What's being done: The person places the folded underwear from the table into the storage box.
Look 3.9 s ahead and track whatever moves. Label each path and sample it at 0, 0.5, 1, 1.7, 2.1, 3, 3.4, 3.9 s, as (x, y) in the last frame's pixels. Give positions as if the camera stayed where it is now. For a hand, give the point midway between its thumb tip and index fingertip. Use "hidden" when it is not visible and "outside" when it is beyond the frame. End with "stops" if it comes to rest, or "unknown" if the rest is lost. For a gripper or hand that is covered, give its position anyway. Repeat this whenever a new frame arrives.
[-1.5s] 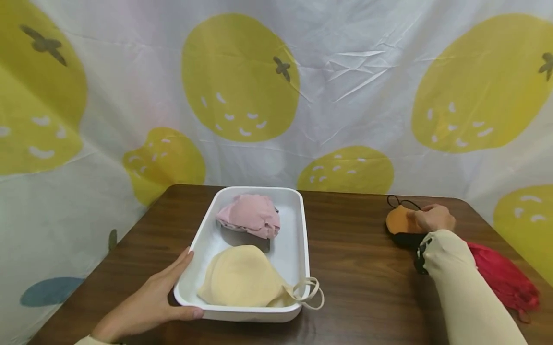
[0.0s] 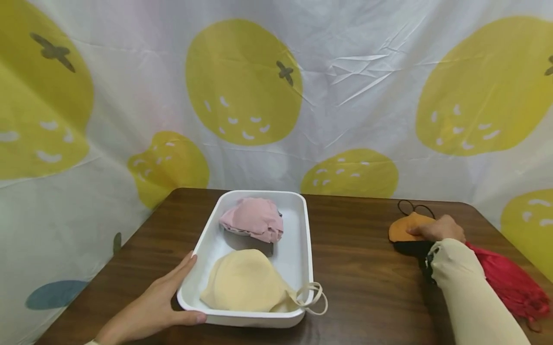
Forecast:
orange bra with black straps: (407, 229) (406, 231) (407, 227) (387, 212) (376, 204) (351, 204) (338, 206) (318, 208)
right hand: (417, 225) (419, 222) (416, 217) (393, 210) (381, 201) (354, 207) (344, 209) (325, 212)

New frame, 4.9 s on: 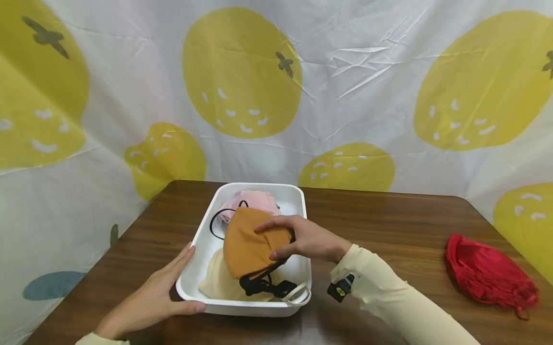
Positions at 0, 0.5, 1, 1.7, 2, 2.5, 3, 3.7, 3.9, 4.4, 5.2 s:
orange bra with black straps: (253, 243) (243, 265) (242, 268) (247, 266) stops
right hand: (265, 240) (258, 260) (257, 266) (268, 259) (278, 248) (313, 232) (347, 226) (385, 231) (395, 232) (423, 232) (464, 235)

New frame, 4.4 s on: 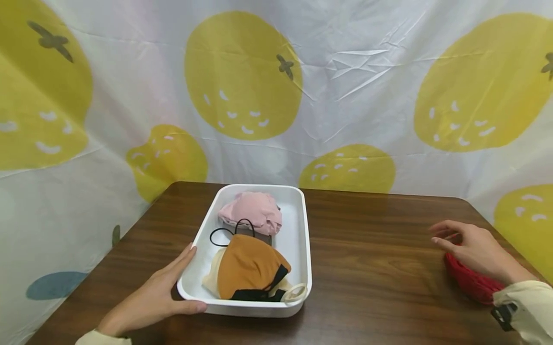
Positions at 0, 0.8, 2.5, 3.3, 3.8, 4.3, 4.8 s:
red satin bra: (475, 279) (475, 279) hidden (468, 275) (455, 258) (437, 250) (422, 247)
right hand: (423, 233) (464, 236) unknown

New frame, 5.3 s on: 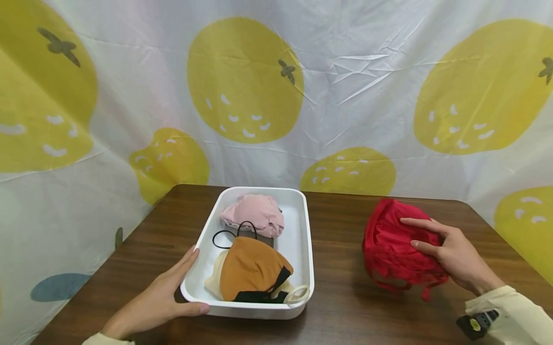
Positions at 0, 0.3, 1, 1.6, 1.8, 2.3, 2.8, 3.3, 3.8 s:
red satin bra: (403, 241) (389, 241) (356, 236) (318, 233) (304, 234) (270, 236) (256, 259) (256, 269) (255, 269)
right hand: (400, 225) (388, 224) (356, 220) (321, 217) (308, 216) (278, 216) (264, 242) (265, 260) (265, 262)

